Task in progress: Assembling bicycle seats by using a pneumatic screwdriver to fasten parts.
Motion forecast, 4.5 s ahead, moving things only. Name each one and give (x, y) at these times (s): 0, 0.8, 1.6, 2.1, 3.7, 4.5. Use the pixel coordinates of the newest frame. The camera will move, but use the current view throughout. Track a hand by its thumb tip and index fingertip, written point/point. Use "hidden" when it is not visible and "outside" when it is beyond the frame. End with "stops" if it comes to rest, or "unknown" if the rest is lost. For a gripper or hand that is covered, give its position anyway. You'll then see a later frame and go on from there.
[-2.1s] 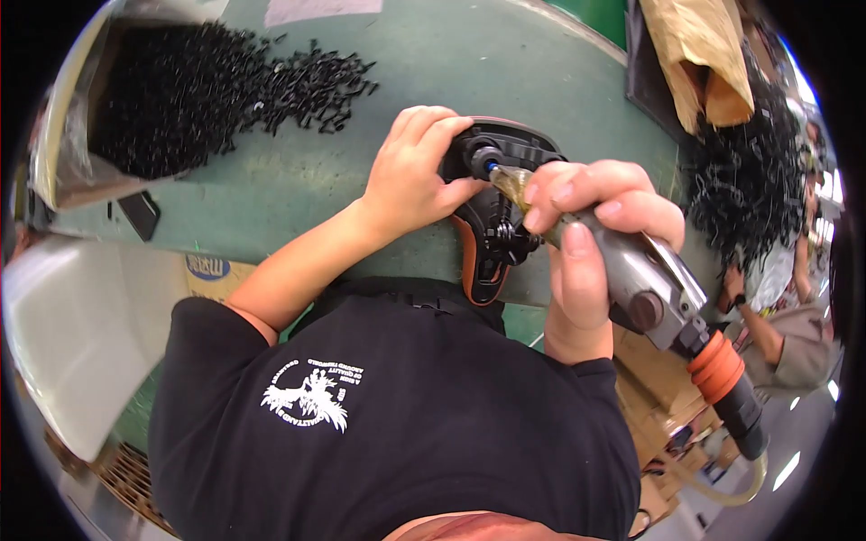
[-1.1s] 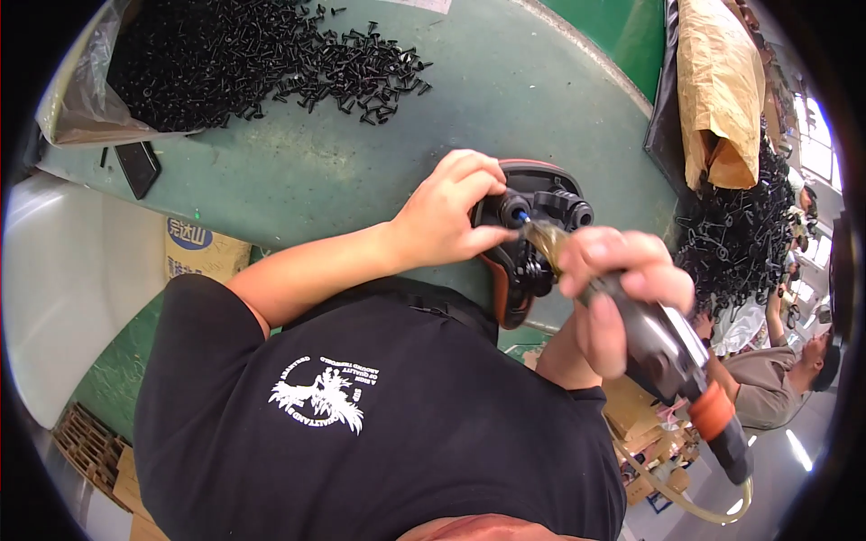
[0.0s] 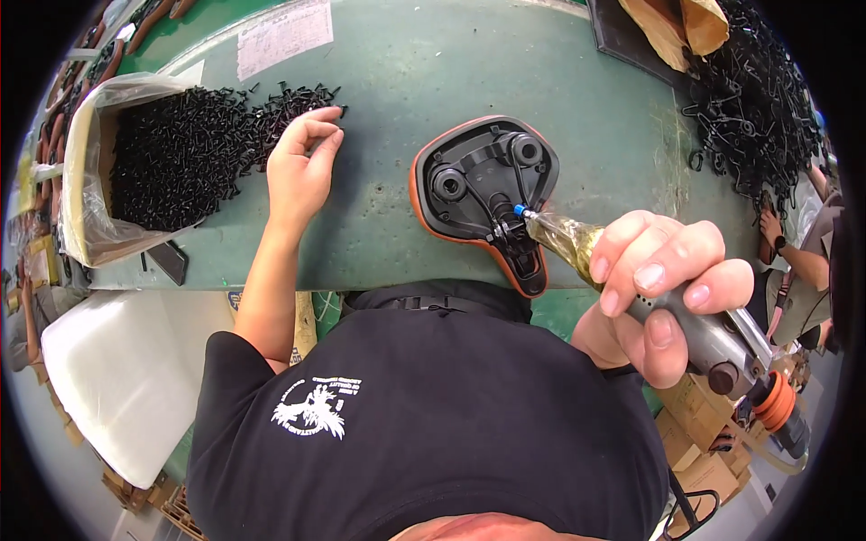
pneumatic screwdriver with orange collar: (690, 329) (734, 349) (768, 327) (660, 209) hidden outside
brown bicycle seat with black underside: (487, 193) (487, 193) (519, 203) (501, 196) hidden hidden
small black screw: (342, 111) (488, 220) (642, 191) hidden hidden hidden
left hand: (337, 134)/(333, 127) (452, 190)/(470, 168) (491, 169)/(524, 119) (503, 175)/(514, 145) (364, 122)/(361, 117) (368, 125)/(365, 120)
right hand: (648, 321)/(705, 305) (657, 384)/(709, 360) (662, 262)/(714, 251) (561, 169)/(582, 146) outside outside

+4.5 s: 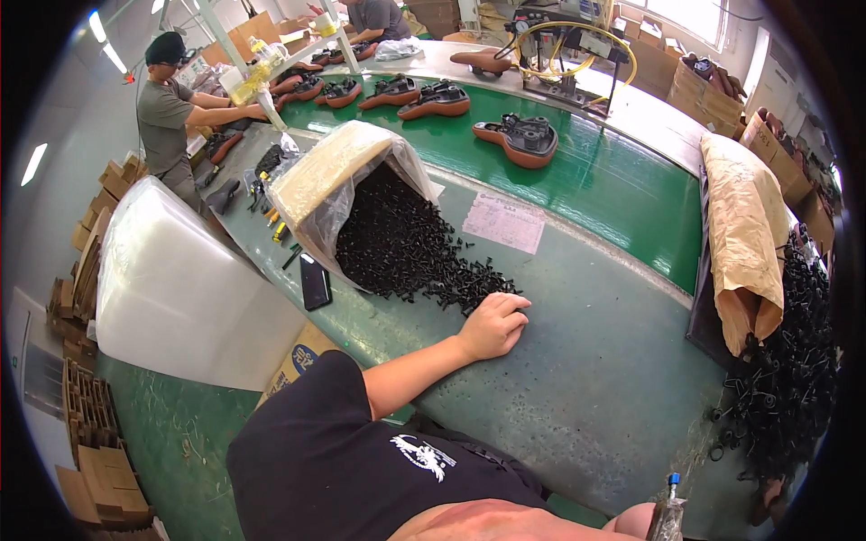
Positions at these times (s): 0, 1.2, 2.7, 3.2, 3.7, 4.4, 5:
pneumatic screwdriver with orange collar: (667, 522) (655, 509) (686, 503) (625, 435) (618, 434) stops
right hand: outside outside (669, 513)/(692, 473) (614, 450)/(645, 423) (537, 537)/(536, 531) outside outside

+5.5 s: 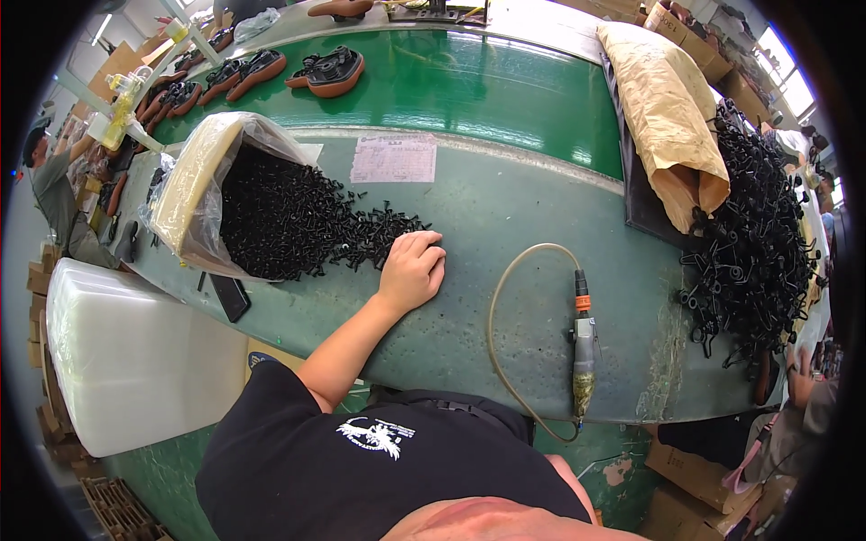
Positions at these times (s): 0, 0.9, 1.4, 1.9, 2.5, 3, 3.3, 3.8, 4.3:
left hand: (439, 260)/(438, 255) (444, 261)/(442, 255) (435, 264)/(434, 257) (424, 252)/(423, 239) (401, 226)/(388, 207) (403, 226)/(390, 206) unknown
right hand: (520, 467)/(524, 468) (507, 392)/(512, 364) (464, 391)/(477, 351) (571, 333)/(599, 326) (574, 327)/(595, 327) stops

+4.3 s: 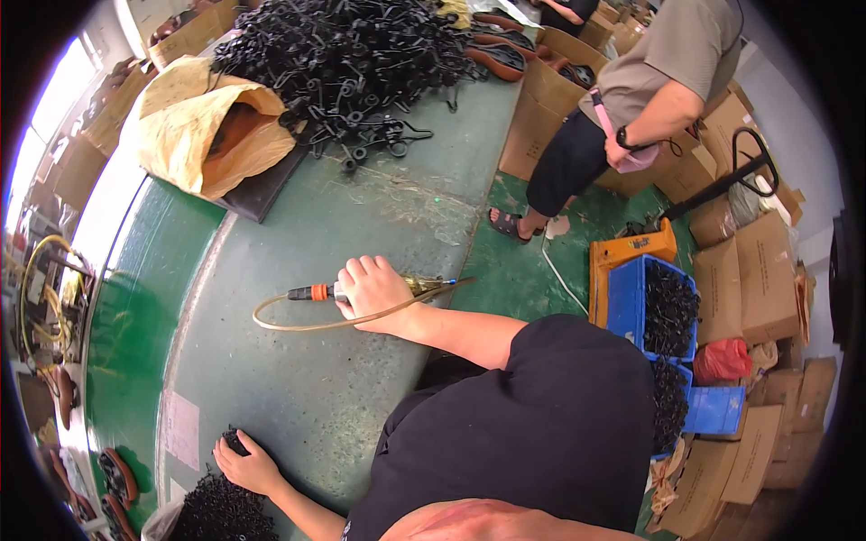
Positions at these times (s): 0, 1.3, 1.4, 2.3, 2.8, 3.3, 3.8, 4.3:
right hand: (343, 301)/(348, 283) (344, 300)/(348, 282) (345, 301)/(349, 282) (346, 301)/(350, 281) (348, 289)/(350, 267) (347, 283)/(349, 261) (343, 294)/(345, 272) (351, 290)/(348, 268)

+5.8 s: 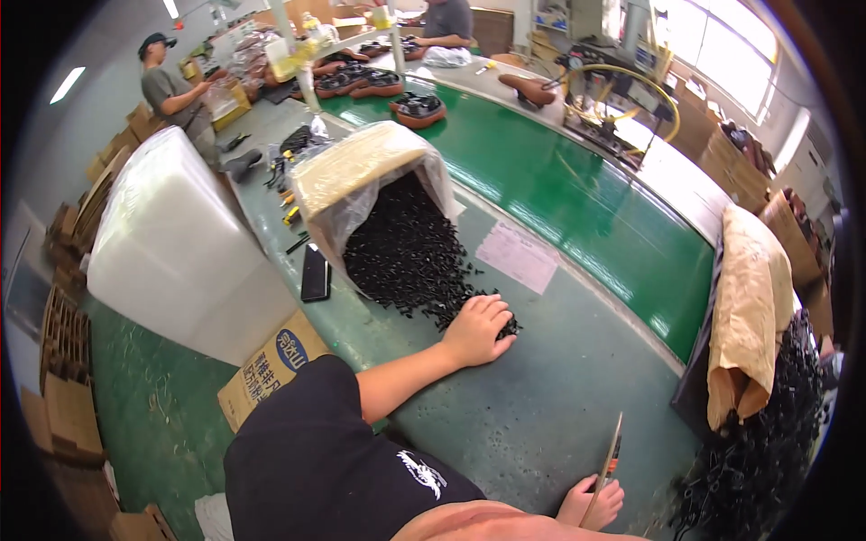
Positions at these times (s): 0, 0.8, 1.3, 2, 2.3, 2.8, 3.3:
left hand: (508, 337)/(505, 314) (500, 329)/(497, 307) (493, 315)/(491, 295) (496, 316)/(494, 295) stops

